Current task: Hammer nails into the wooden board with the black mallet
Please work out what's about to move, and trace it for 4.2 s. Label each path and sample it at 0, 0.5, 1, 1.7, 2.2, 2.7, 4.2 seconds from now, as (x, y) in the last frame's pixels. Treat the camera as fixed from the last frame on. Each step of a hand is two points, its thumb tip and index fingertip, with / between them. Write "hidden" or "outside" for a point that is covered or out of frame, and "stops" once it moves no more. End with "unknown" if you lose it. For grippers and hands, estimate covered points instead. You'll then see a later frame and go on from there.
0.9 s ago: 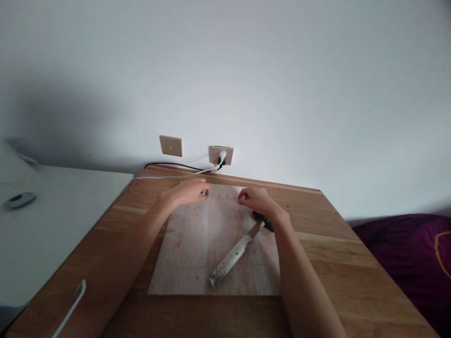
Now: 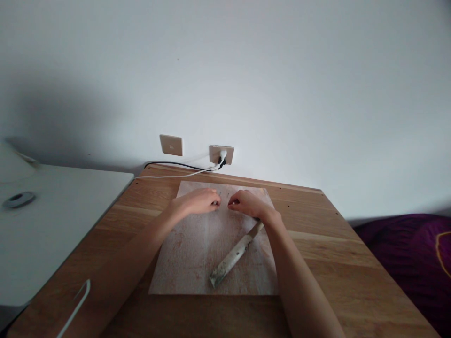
small metal nail: (218, 205) (220, 207) (221, 210) stops
small metal nail: hidden hidden hidden hidden (207, 193) (206, 192) (212, 202)
left hand: (216, 207)/(217, 210) (215, 208)/(217, 211) (220, 211)/(218, 213) (207, 192)/(208, 191) (206, 192)/(207, 194) (208, 192)/(204, 192) (212, 204)/(208, 205)
right hand: (231, 207)/(227, 209) (227, 209)/(224, 211) (225, 210)/(222, 211) (245, 193)/(243, 194) (245, 195)/(248, 196) (246, 195)/(247, 196) (248, 196)/(243, 195)

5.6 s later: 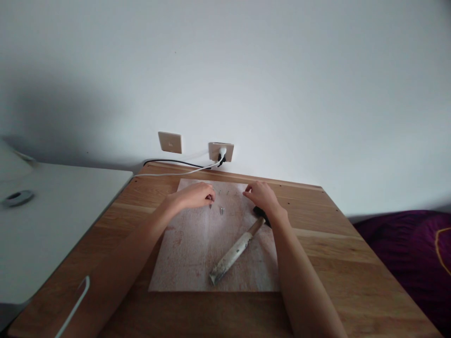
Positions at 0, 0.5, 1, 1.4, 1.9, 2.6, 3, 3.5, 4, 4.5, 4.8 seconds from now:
small metal nail: (244, 193) (243, 192) (226, 206) stops
small metal nail: hidden hidden hidden hidden hidden hidden (212, 191) (211, 191) (213, 199) (214, 201) (215, 203)
small metal nail: hidden hidden hidden hidden hidden (236, 192) (236, 191) (230, 201) (229, 201) stops
left hand: (208, 202)/(211, 205) (209, 203)/(211, 205) (213, 204)/(215, 206) (215, 203)/(216, 206) (211, 187)/(213, 187) (212, 190)/(213, 192) (213, 190)/(211, 192) (213, 188)/(209, 190) (212, 198)/(209, 201) (209, 202)/(213, 202) (209, 202)/(213, 205)
right hand: (246, 192)/(245, 193) (244, 191)/(242, 191) (227, 207)/(225, 208) (227, 205)/(224, 206) (238, 188)/(236, 189) (237, 192)/(238, 193) (238, 191)/(235, 191) (233, 200)/(228, 202) (231, 201)/(227, 202) (232, 202)/(227, 202) (232, 194)/(228, 194)

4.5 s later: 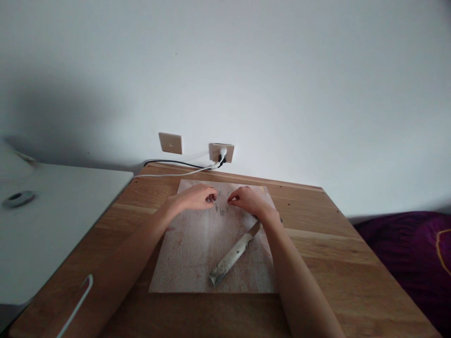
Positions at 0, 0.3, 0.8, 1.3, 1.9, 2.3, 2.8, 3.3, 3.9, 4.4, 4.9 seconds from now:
small metal nail: hidden hidden hidden (220, 191) (220, 191) (220, 191) (221, 191) (222, 193) (221, 193) (214, 195) (212, 200)
small metal nail: hidden hidden hidden (227, 192) (226, 191) (225, 191) (224, 192) (229, 192) (229, 199) stops
left hand: (209, 202)/(213, 203) (209, 203)/(213, 206) (211, 200)/(218, 200) (216, 193)/(222, 194) (216, 192)/(221, 194) (219, 192)/(220, 193) (218, 192)/(222, 193) (218, 194)/(223, 193) (219, 192)/(222, 193) (215, 194)/(212, 196) (214, 196)/(212, 198)
right hand: (232, 202)/(227, 202) (232, 195)/(228, 195) (227, 192)/(229, 192) (228, 193)/(228, 194) (230, 193)/(224, 192) (230, 193)/(224, 192) (228, 193)/(223, 192) (232, 192)/(228, 190) (232, 198)/(228, 200) (231, 197)/(229, 198) (233, 193)/(229, 195)

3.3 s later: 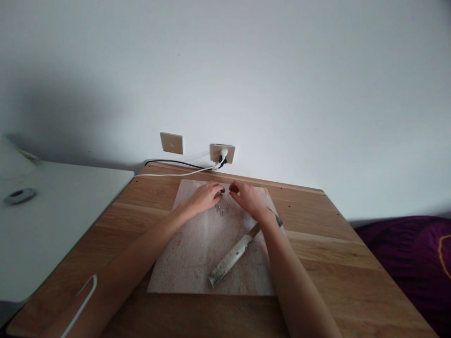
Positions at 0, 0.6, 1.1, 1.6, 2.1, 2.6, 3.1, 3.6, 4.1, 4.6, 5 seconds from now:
pale wooden board: (221, 233) (221, 233) (221, 233) (221, 233) (221, 233) (221, 233) (220, 231) (220, 233) (167, 236) (156, 236) (147, 233)
small metal nail: (223, 193) (221, 193) (215, 196) (212, 200) (212, 201) (212, 201) hidden hidden hidden hidden hidden
small metal nail: (230, 192) (230, 200) (230, 200) (231, 202) (231, 202) (231, 202) hidden hidden hidden hidden hidden
left hand: (219, 195)/(223, 194) (220, 193)/(222, 194) (216, 195)/(213, 196) (214, 197)/(212, 198) (212, 196)/(209, 194) (196, 246)/(202, 224) (200, 265)/(204, 240) (195, 268)/(201, 244) (132, 269)/(142, 253) (109, 268)/(119, 251) (102, 257)/(113, 242)
right hand: (233, 193)/(229, 191) (233, 199)/(228, 201) (232, 198)/(229, 199) (234, 194)/(230, 196) (256, 171)/(252, 165) (283, 257)/(281, 240) (279, 273)/(276, 253) (275, 279)/(274, 257) (218, 297)/(218, 265) (203, 296)/(203, 266) (190, 292)/(192, 261)

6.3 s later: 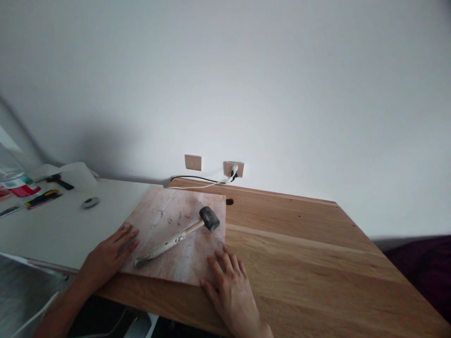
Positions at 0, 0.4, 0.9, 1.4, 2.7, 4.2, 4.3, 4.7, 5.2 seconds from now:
black mallet with pale handle: (181, 236) (181, 236) (181, 236) (181, 236) (302, 259) (302, 217) (303, 221) (315, 219) (305, 216)
pale wooden board: (173, 231) (201, 237) (243, 250) (242, 236) stops
left hand: (134, 244)/(139, 233) (164, 258)/(166, 240) (205, 272)/(209, 253) (209, 245)/(213, 235) (274, 213)/(277, 213) (268, 217)/(273, 216) stops
right hand: (206, 280)/(207, 259) (250, 279)/(243, 268) (311, 292)/(304, 280) (276, 266)/(270, 249) (297, 241)/(294, 245) (304, 215)/(304, 212) (302, 214)/(298, 213) (307, 215)/(303, 216) unknown

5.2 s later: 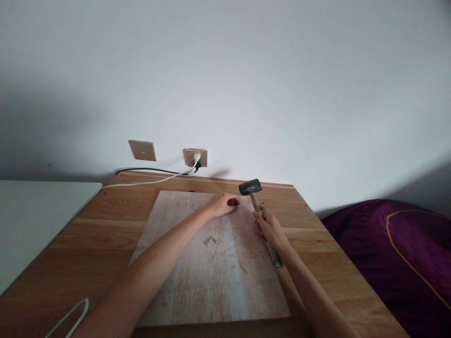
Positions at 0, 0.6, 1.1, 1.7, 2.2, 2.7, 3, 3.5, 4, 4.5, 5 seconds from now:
black mallet with pale handle: (267, 213) (258, 208) (270, 207) (270, 208) (262, 214) (261, 215) (268, 209) (266, 211) (259, 216) stops
left hand: (236, 208)/(238, 206) (234, 199)/(238, 195) (235, 200)/(236, 194) (236, 199)/(235, 197) (238, 203)/(238, 190) (237, 204)/(236, 193) (238, 200)/(235, 197) (236, 198)/(236, 198) (237, 202)/(235, 195) (235, 200)/(235, 198) (232, 200)/(235, 197)

